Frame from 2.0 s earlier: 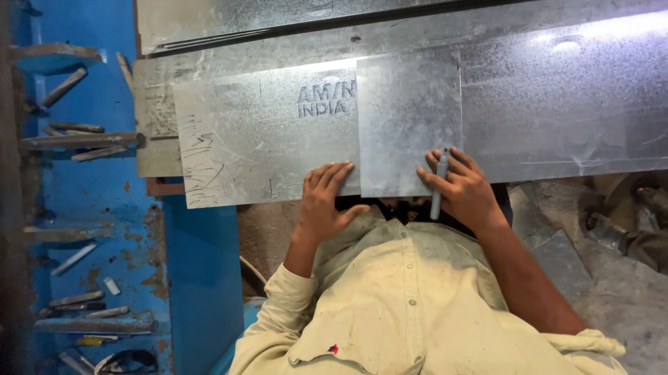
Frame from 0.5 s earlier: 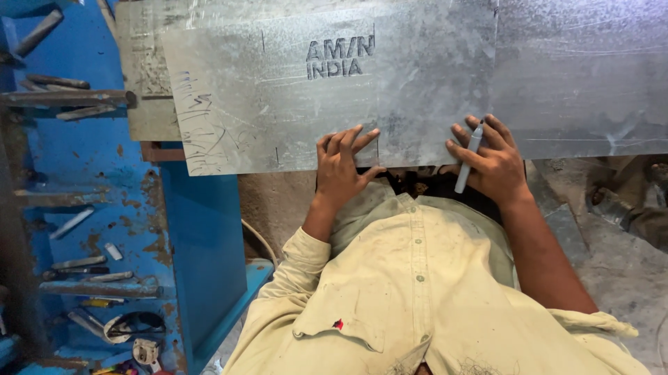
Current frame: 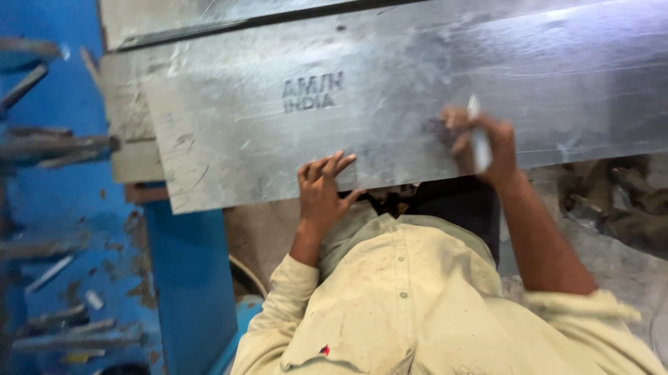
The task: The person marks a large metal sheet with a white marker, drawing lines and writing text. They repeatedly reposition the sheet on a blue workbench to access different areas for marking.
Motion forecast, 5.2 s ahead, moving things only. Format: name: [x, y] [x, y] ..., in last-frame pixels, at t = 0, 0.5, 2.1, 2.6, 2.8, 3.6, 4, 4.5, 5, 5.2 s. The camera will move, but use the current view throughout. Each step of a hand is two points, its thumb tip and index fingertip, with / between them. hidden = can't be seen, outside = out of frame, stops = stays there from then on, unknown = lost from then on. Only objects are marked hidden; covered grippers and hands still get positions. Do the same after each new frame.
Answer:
white marker pen: [478, 135] [518, 45] [553, 29] [463, 175] [464, 178] [468, 173] [468, 173] [465, 173] [467, 174] [477, 179]
right hand: [456, 140]/[457, 132] [493, 34]/[498, 26] [471, 8]/outside [440, 183]/[441, 162] [443, 180]/[443, 162] [442, 177]/[444, 161] [442, 177]/[445, 161] [441, 178]/[442, 162] [439, 181]/[448, 161] [452, 178]/[458, 167]

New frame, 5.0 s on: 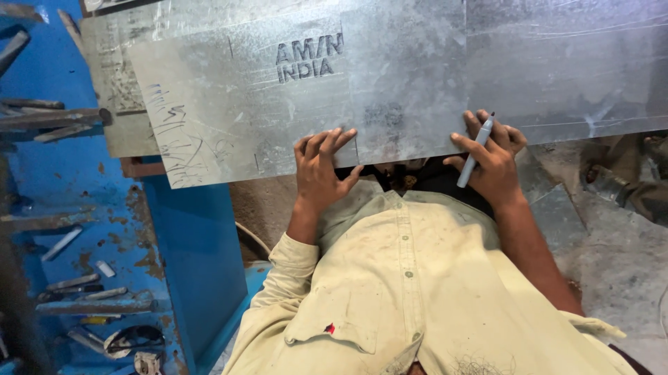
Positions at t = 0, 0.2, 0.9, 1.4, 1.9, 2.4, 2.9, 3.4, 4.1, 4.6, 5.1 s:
white marker pen: [475, 151] [486, 157] [538, 132] [505, 3] outside [519, 6] [514, 125] [508, 123] [590, 107] [580, 103] [569, 99]
long steel sheet with AM/NS INDIA logo: [495, 63] [495, 63] [495, 63] [495, 63] [495, 63] [495, 63] [495, 63] [495, 63] [495, 63] [317, 66] [304, 63]
small rectangular metal template plate: [407, 75] [427, 66] [479, 28] [453, 7] [443, 3] [447, 2] [462, 1] [466, 5] outside [322, 48] [322, 48]
left hand: [362, 165]/[338, 131] [359, 164]/[337, 130] [404, 143]/[404, 81] [412, 83]/[440, 27] [412, 84]/[439, 29] [410, 87]/[440, 28] [409, 85]/[439, 25] [410, 88]/[440, 22] [422, 108]/[437, 46] [313, 145]/[326, 144] [286, 140]/[289, 135]
right hand: [444, 158]/[455, 137] [459, 156]/[465, 143] [527, 120]/[523, 100] outside outside outside [500, 105]/[500, 105] [494, 104]/[497, 99] [575, 96]/[587, 73] unknown

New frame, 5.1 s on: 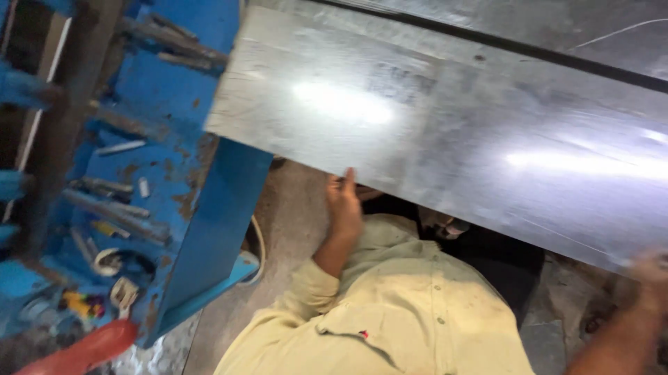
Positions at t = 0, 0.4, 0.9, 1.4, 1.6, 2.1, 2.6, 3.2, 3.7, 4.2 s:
white marker pen: [618, 262] [611, 256] outside [541, 234] [499, 221] [496, 232] [496, 226] [497, 225] [512, 231] [521, 243]
long steel sheet with AM/NS INDIA logo: [402, 120] [508, 156] [430, 121] stops
small rectangular metal template plate: [464, 146] [464, 146] [516, 104] [495, 128] [503, 153] [504, 147] [500, 141] [500, 139] [499, 138] [507, 142]
left hand: [351, 172]/[355, 169] [270, 146]/[272, 141] [332, 115]/[305, 97] [400, 134]/[369, 109] [433, 175]/[413, 143] [403, 213]/[405, 167] [407, 202]/[409, 162] [408, 199]/[408, 161] [410, 203]/[405, 159] [410, 202]/[403, 161]
right hand: [647, 199]/[667, 197] [592, 234]/[613, 232] outside [507, 218]/[539, 203] [465, 228]/[490, 197] [480, 231]/[483, 213] [476, 225]/[481, 208] [477, 222]/[482, 207] [483, 229]/[496, 212] [498, 231]/[504, 223]

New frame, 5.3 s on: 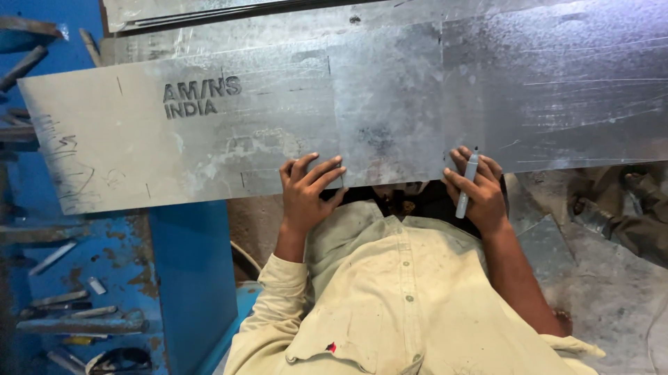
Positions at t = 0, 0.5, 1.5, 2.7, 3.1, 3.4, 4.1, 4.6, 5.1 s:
white marker pen: [467, 183] [467, 184] [467, 184] [455, 190] [473, 132] [473, 80] [464, 81] [470, 77] [479, 179]
small rectangular metal template plate: [389, 105] [390, 101] [390, 100] [373, 114] [378, 113] [373, 123] [376, 121] [376, 115] [372, 123]
left hand: [345, 186]/[342, 169] [346, 188]/[342, 172] [346, 188]/[340, 174] [380, 182]/[398, 115] [379, 157]/[410, 104] [384, 166]/[418, 113] [384, 164]/[417, 113] [382, 165]/[417, 110] [380, 158]/[415, 109]
right hand: [445, 178]/[446, 171] [445, 180]/[445, 171] [444, 179]/[446, 173] [436, 188]/[435, 178] [476, 123]/[466, 99] [463, 63]/[468, 56] [450, 70]/[454, 62] [452, 71]/[454, 66] [461, 165]/[465, 164]

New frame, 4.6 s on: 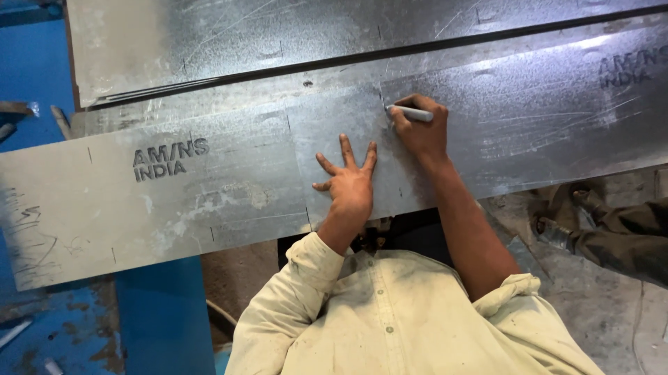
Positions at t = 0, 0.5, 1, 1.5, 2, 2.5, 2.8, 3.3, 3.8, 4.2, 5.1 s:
white marker pen: [410, 112] [435, 197] [429, 207] [436, 208] [538, 164] [526, 174] [514, 184] [480, 192] [469, 204] [446, 198] [458, 204]
long steel sheet with AM/NS INDIA logo: [282, 169] [282, 169] [282, 169] [282, 169] [286, 163] [287, 165] [249, 180] [198, 193] [327, 168] stops
small rectangular metal template plate: [343, 152] [342, 159] [337, 158] [329, 155] [330, 148] [330, 148] [330, 148] [330, 148] [288, 152] [364, 140] [394, 131]
left hand: [350, 195]/[374, 144] [348, 190]/[372, 143] [353, 210]/[372, 143] [358, 214]/[370, 141] [308, 226]/[320, 232] [294, 218]/[308, 224] [275, 222]/[290, 225] [244, 224]/[252, 223] [286, 164]/[243, 161] [371, 190]/[334, 162] [367, 223]/[345, 177]
right hand: [395, 109]/[396, 105] [418, 187]/[421, 185] [414, 198]/[417, 193] [419, 197]/[420, 195] [506, 172]/[520, 150] [508, 177]/[510, 161] [495, 178]/[495, 165] [457, 185]/[464, 177] [438, 203]/[451, 191] [421, 214]/[431, 183] [435, 201]/[441, 189]

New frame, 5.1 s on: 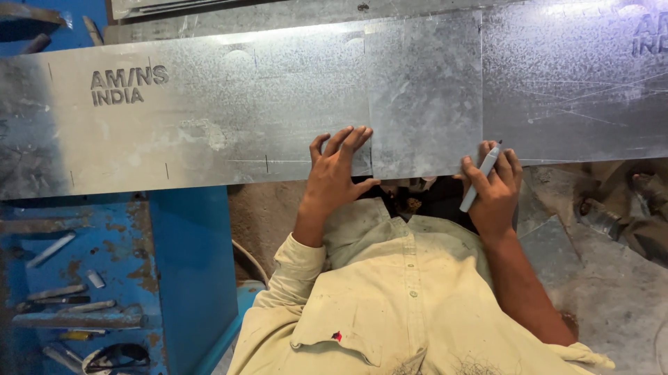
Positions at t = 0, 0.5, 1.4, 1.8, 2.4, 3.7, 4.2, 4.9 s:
small rectangular metal template plate: [426, 96] [427, 93] [423, 93] [415, 101] [414, 98] [415, 90] [402, 92] [404, 94]
left hand: [379, 183]/[364, 129] [379, 180]/[360, 130] [373, 176]/[371, 143] [371, 177]/[367, 151] [370, 178]/[365, 149] [366, 178]/[357, 129] [367, 170]/[362, 125] [395, 143]/[390, 91]
right hand: [455, 171]/[464, 159] [456, 172]/[465, 161] [454, 170]/[462, 158] [448, 173]/[457, 159] [446, 174]/[458, 159] [460, 163]/[469, 162] [468, 164]/[474, 159] [468, 168]/[474, 157]

